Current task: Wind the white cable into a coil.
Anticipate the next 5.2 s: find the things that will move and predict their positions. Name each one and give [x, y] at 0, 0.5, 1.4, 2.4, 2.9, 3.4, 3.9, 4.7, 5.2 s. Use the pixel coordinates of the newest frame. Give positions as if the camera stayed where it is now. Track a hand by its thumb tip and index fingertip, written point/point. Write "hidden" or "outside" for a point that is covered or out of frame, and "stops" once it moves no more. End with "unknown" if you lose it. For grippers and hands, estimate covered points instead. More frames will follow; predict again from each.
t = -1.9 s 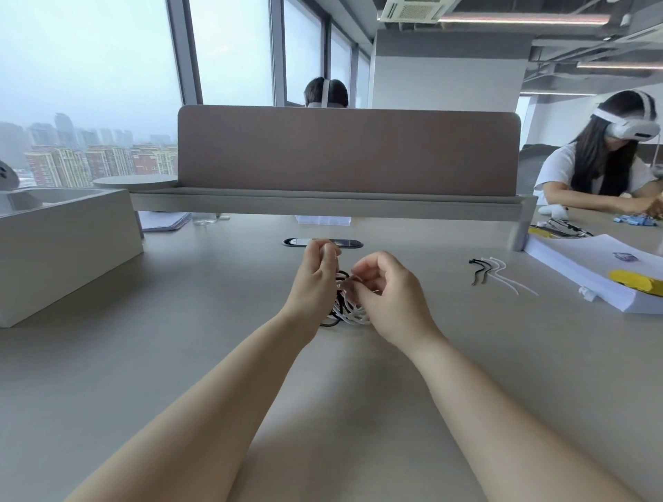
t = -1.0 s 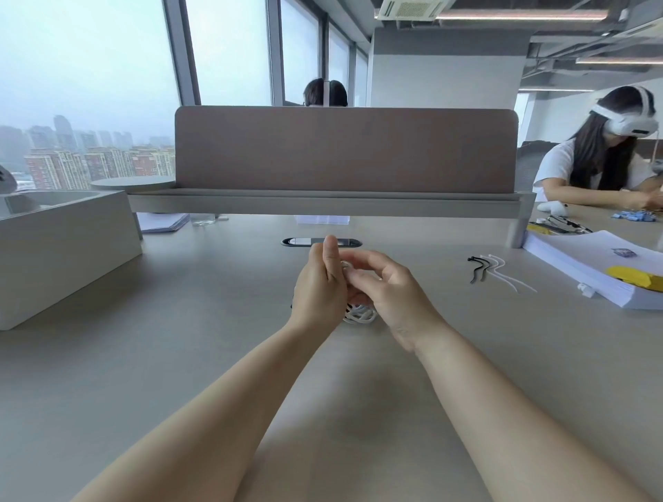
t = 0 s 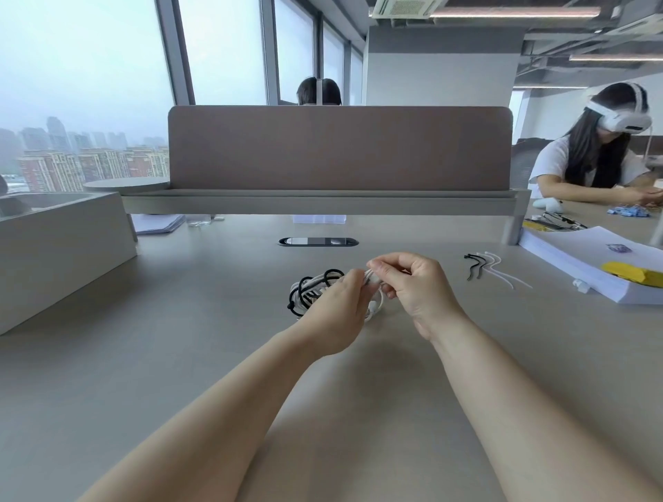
small coiled white cable: [372, 290] [376, 282] [391, 264] [372, 273] [361, 267] [359, 275] stops
black twist tie: [472, 267] [472, 267] [423, 264] [383, 280] [374, 281] [369, 260] [364, 269] [371, 260] [371, 261]
left hand: [373, 281]/[362, 296] [369, 279]/[364, 297] [389, 266]/[383, 280] [370, 274]/[372, 292] [360, 266]/[363, 279] [361, 272]/[355, 291] [357, 276]/[355, 290] [367, 272]/[363, 293] [366, 274]/[363, 292]
right hand: [370, 263]/[369, 266] [385, 250]/[373, 260] [438, 280]/[427, 280] [381, 282]/[374, 272] [382, 286]/[370, 279] [369, 267]/[367, 265] [365, 277]/[363, 274] [371, 267]/[369, 268] [374, 267]/[371, 269]

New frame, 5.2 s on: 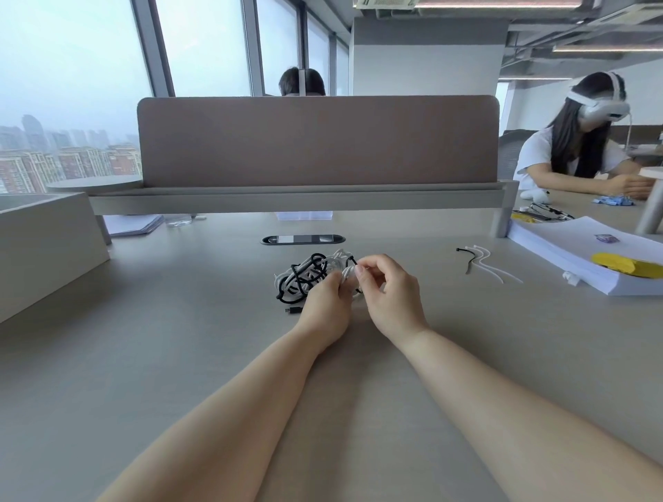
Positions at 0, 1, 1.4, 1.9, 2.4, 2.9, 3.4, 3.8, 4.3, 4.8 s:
small coiled white cable: [347, 275] [347, 276] [343, 271] [345, 287] [346, 281] [343, 281] [342, 272] [381, 251] [375, 255] [375, 257]
black twist tie: [353, 261] [355, 265] [348, 273] [348, 288] [348, 281] [349, 277] [361, 257] [382, 247] [396, 241] [392, 246]
tangle of black and white cables: [300, 279] [300, 279] [300, 279] [300, 279] [300, 279] [300, 279] [300, 279] [300, 279] [300, 279] [316, 280]
left hand: [351, 274]/[348, 293] [352, 274]/[348, 295] [343, 272]/[344, 287] [353, 277]/[357, 281] [341, 271]/[342, 275] [342, 267]/[349, 272] [345, 262]/[358, 271] [361, 272]/[351, 265] [364, 275]/[360, 269] [313, 285]/[309, 257]
right hand: [358, 267]/[355, 269] [356, 265]/[357, 267] [363, 265]/[364, 273] [354, 276]/[357, 283] [359, 266]/[362, 273] [369, 270]/[370, 275] [351, 282]/[356, 281] [384, 251]/[390, 262] [377, 262]/[386, 258] [343, 306]/[336, 296]

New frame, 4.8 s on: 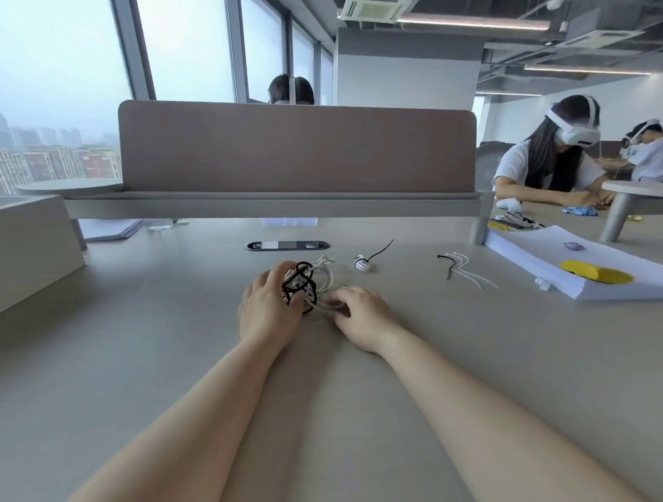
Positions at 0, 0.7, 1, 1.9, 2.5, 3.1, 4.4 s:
tangle of black and white cables: [301, 287] [303, 291] [311, 300] [313, 304] [316, 294] [315, 304] [305, 292]
left hand: [299, 291]/[296, 263] [283, 269]/[282, 270] [312, 283]/[301, 269] [295, 295]/[300, 294] [289, 267]/[298, 275] [307, 268]/[306, 273] [313, 297]/[312, 281]
right hand: [329, 312]/[322, 302] [330, 293]/[330, 289] [330, 295]/[335, 297] [327, 298]/[334, 299] [335, 295]/[339, 287] [318, 290]/[323, 290] [321, 272]/[319, 281]

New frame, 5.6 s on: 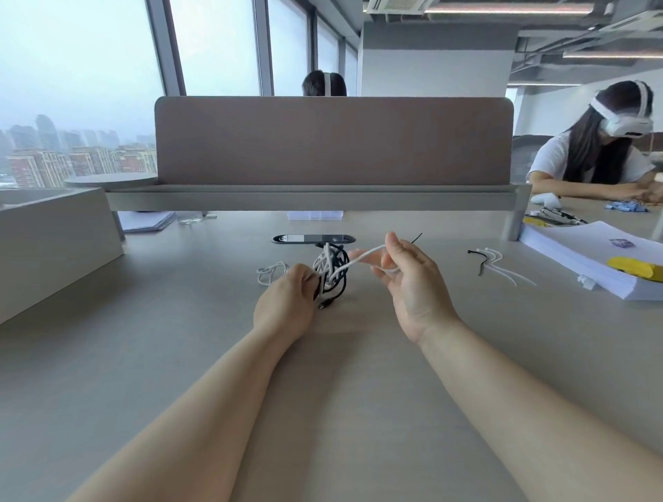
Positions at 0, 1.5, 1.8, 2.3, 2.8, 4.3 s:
tangle of black and white cables: [325, 273] [337, 292] [332, 296] [340, 297] [347, 290] [337, 295]
loose white charging cable: [365, 256] [367, 272] [363, 286] [368, 290] [358, 332] [374, 271]
left hand: [310, 274]/[310, 279] [327, 265]/[335, 262] [322, 264]/[325, 264] [342, 265]/[354, 264] [357, 283]/[354, 278] [336, 276]/[335, 280]
right hand: [386, 234]/[389, 264] [352, 266]/[347, 276] [342, 279]/[341, 282] [348, 272]/[353, 279] [365, 276]/[354, 263] [397, 271]/[398, 227]

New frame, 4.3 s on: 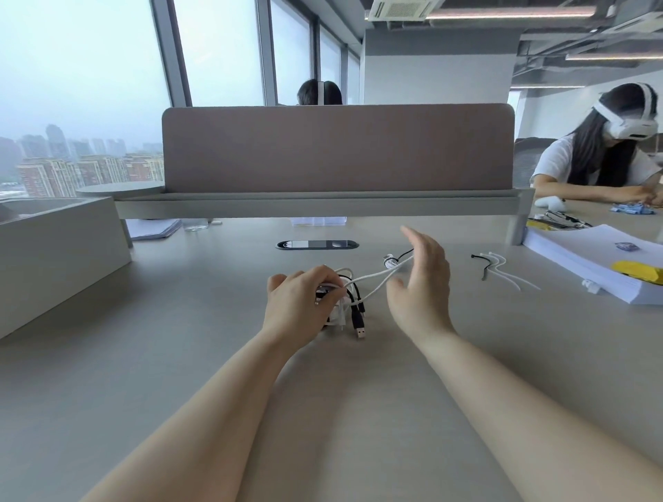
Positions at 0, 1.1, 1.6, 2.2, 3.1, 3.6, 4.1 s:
tangle of black and white cables: [341, 301] [326, 296] [325, 305] [342, 298] [341, 306] [355, 311] [360, 301]
loose white charging cable: [377, 277] [394, 275] [361, 295] [383, 278] [350, 300] [365, 301] [374, 305]
left hand: [339, 282]/[339, 286] [315, 268]/[310, 275] [339, 281]/[325, 274] [301, 272]/[315, 260] [328, 257]/[339, 243] [348, 267]/[356, 260] [336, 264]/[346, 261]
right hand: [400, 277]/[400, 233] [404, 262]/[395, 268] [350, 295]/[365, 307] [393, 263]/[396, 278] [353, 272]/[336, 277] [351, 269]/[357, 283] [399, 239]/[381, 257]

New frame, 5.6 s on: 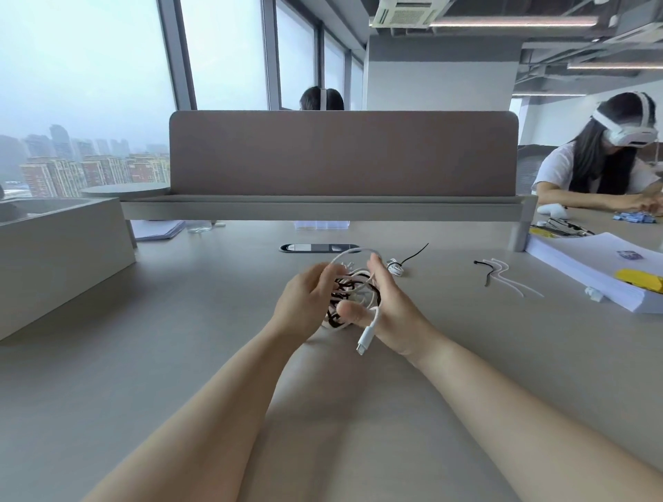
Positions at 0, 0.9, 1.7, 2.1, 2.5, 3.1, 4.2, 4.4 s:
tangle of black and white cables: [347, 299] [354, 292] [347, 300] [350, 305] [360, 313] [337, 285] [319, 285] [319, 285]
loose white charging cable: [373, 290] [373, 306] [361, 290] [359, 307] [368, 295] [412, 284] [361, 317] [370, 307]
left hand: [337, 266]/[351, 273] [347, 298]/[373, 253] [324, 263]/[318, 248] [352, 260]/[360, 252] [368, 271]/[371, 248] [371, 297]/[364, 299] [306, 271]/[315, 265] [337, 273]/[350, 281]
right hand: [332, 308]/[365, 250] [340, 296]/[352, 247] [360, 279]/[358, 286] [348, 282]/[347, 272] [368, 267]/[363, 272] [435, 257]/[426, 256] [361, 298]/[358, 264] [361, 271]/[345, 291]

